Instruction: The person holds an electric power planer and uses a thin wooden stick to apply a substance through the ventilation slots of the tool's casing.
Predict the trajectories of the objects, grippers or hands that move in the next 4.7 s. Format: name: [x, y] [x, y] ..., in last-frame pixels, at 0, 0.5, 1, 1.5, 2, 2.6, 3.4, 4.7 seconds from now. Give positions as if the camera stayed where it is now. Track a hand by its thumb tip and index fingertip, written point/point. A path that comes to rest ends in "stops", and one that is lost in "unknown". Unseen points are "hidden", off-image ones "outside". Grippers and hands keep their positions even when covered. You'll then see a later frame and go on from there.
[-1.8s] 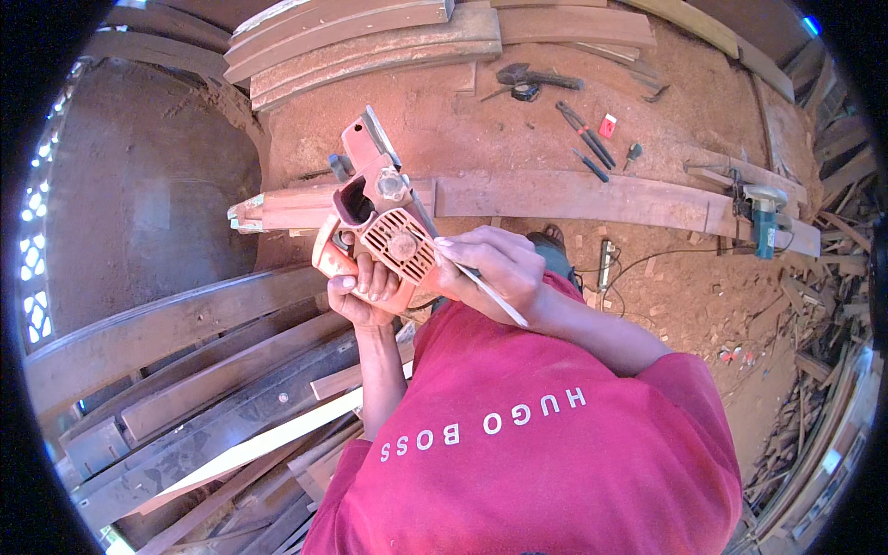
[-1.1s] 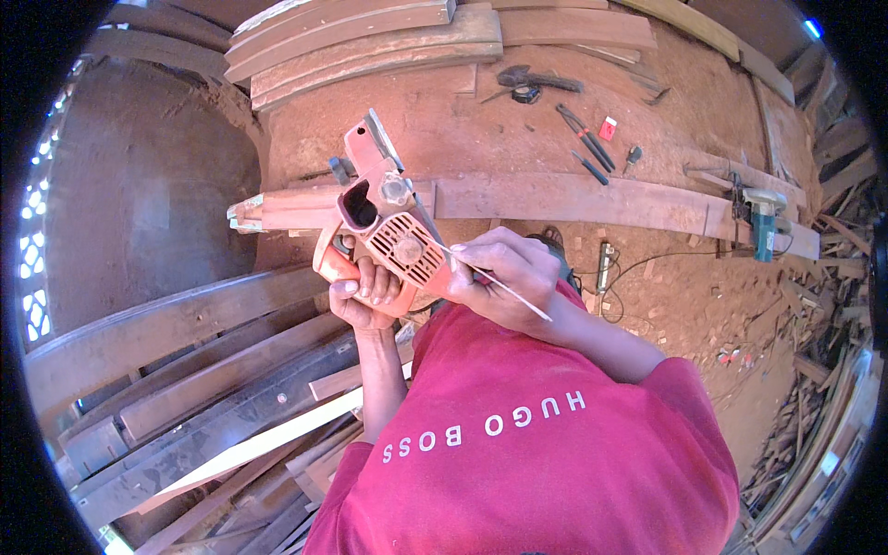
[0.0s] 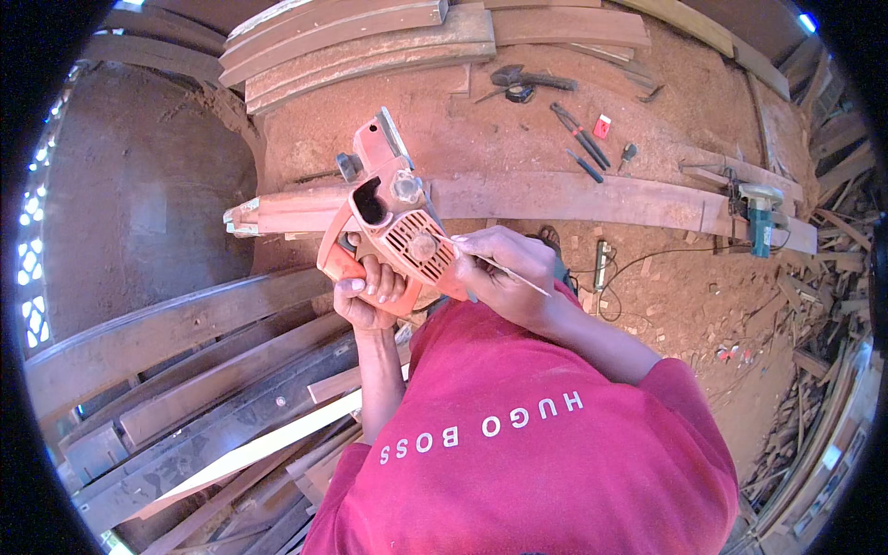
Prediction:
orange electric power planer: [393, 222] [389, 219] [387, 215] [391, 216] [397, 218] [392, 222] [385, 215] [383, 203]
thin wooden stick: [498, 266] [490, 265] [495, 255] [492, 252] [484, 212] [551, 167] [604, 294] [602, 277]
left hand: [352, 281]/[361, 286] [352, 278]/[361, 282] [355, 275]/[362, 281] [359, 271]/[364, 281] [361, 273]/[367, 279] [367, 256]/[362, 227] [364, 219]/[360, 211] [368, 211]/[363, 200]
right hand: [459, 257]/[467, 246] [455, 252]/[462, 244] [463, 248]/[472, 239] [462, 242]/[469, 236] [457, 222]/[457, 212] [524, 179]/[525, 175] [600, 292]/[606, 295] [594, 282]/[599, 281]

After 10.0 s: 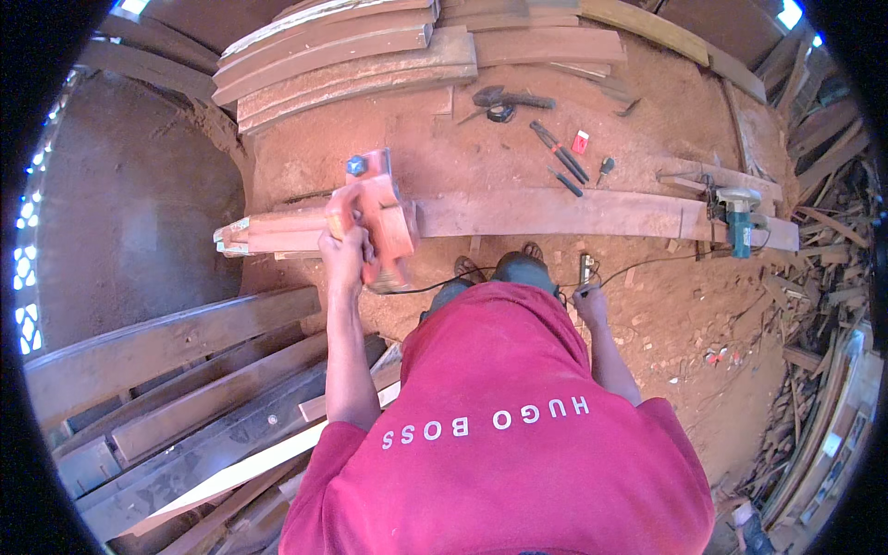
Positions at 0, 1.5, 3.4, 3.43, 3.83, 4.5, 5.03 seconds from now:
orange electric power planer: [376, 216] [411, 205] [462, 145] stops
thin wooden stick: [583, 290] [630, 242] [589, 130] [588, 128] [586, 128] [578, 133] [579, 138]
left hand: [363, 231]/[363, 221] [390, 222]/[385, 211] [442, 185]/[443, 202] stops
right hand: [577, 293]/[579, 293] [617, 233]/[618, 232] [580, 135]/[577, 123] [577, 134]/[574, 123] [573, 131]/[572, 125] [564, 135]/[564, 131] [568, 141]/[569, 134]

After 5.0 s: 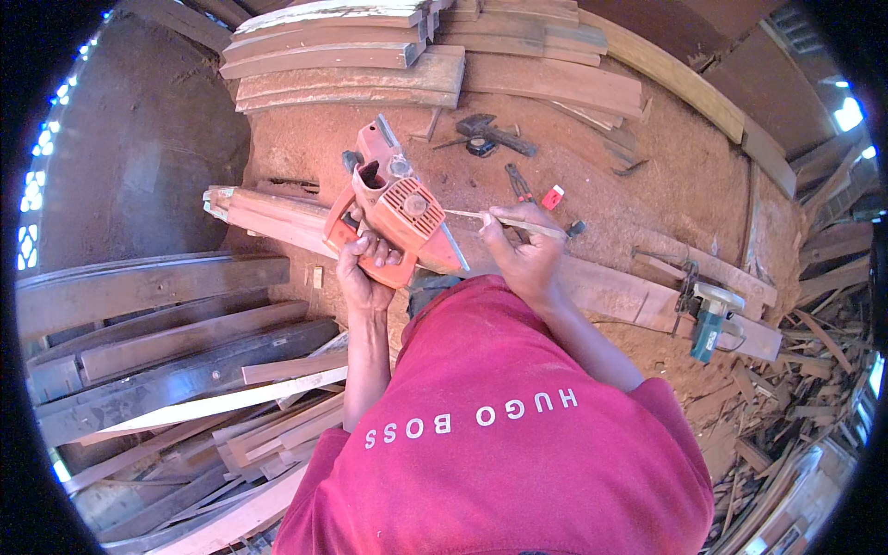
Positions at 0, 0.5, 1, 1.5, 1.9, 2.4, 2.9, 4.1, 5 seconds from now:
thin wooden stick: [504, 221] [505, 224] [514, 224] [511, 249] [494, 242] [503, 240] [506, 244] [510, 247] [492, 260]
right hand: [489, 222]/[493, 214] [487, 226]/[495, 215] [501, 223]/[506, 217] [487, 244]/[499, 235] [475, 243]/[487, 236] [479, 237]/[493, 228] [481, 238]/[493, 228] [484, 236]/[497, 228] [464, 247]/[478, 237]

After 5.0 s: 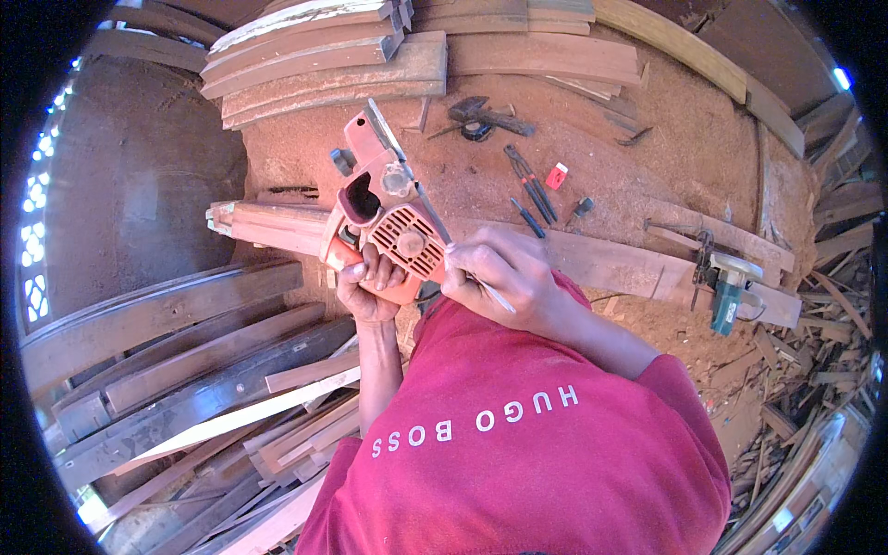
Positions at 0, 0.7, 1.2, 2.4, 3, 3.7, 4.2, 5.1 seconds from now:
thin wooden stick: [480, 283] [477, 270] [499, 260] [468, 245] [492, 244] [474, 222] [488, 223] [462, 190]
left hand: [357, 264]/[366, 261] [359, 265]/[374, 225] [358, 263]/[363, 256] [364, 261]/[368, 268] [366, 260]/[368, 271] [368, 258]/[372, 262] [368, 257]/[372, 267] [374, 258]/[372, 240]
right hand: [450, 271]/[461, 263] [445, 267]/[452, 251] [483, 255]/[491, 249] [447, 245]/[452, 235] [477, 238]/[479, 231] [452, 223]/[453, 217] [465, 225]/[472, 216] [446, 203]/[448, 197]

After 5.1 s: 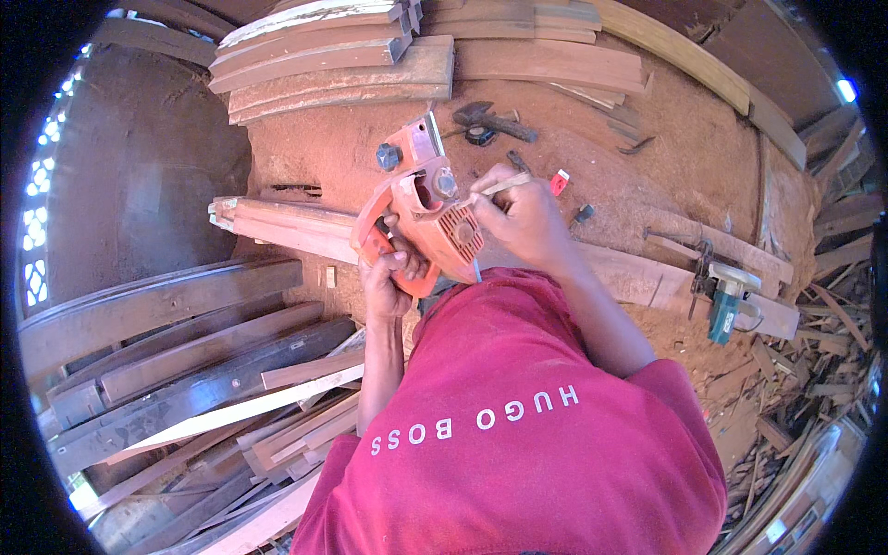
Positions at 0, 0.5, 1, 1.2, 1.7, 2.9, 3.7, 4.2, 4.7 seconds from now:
thin wooden stick: [493, 190] [490, 189] [500, 176] [517, 177] [511, 198] [488, 181] [500, 211] [499, 199] [502, 192]
right hand: [478, 202]/[478, 197] [476, 202]/[480, 200] [490, 190]/[495, 183] [502, 187]/[505, 182] [493, 207]/[493, 200] [473, 198]/[476, 190] [483, 215]/[483, 208] [486, 214]/[489, 208] [489, 206]/[493, 198]

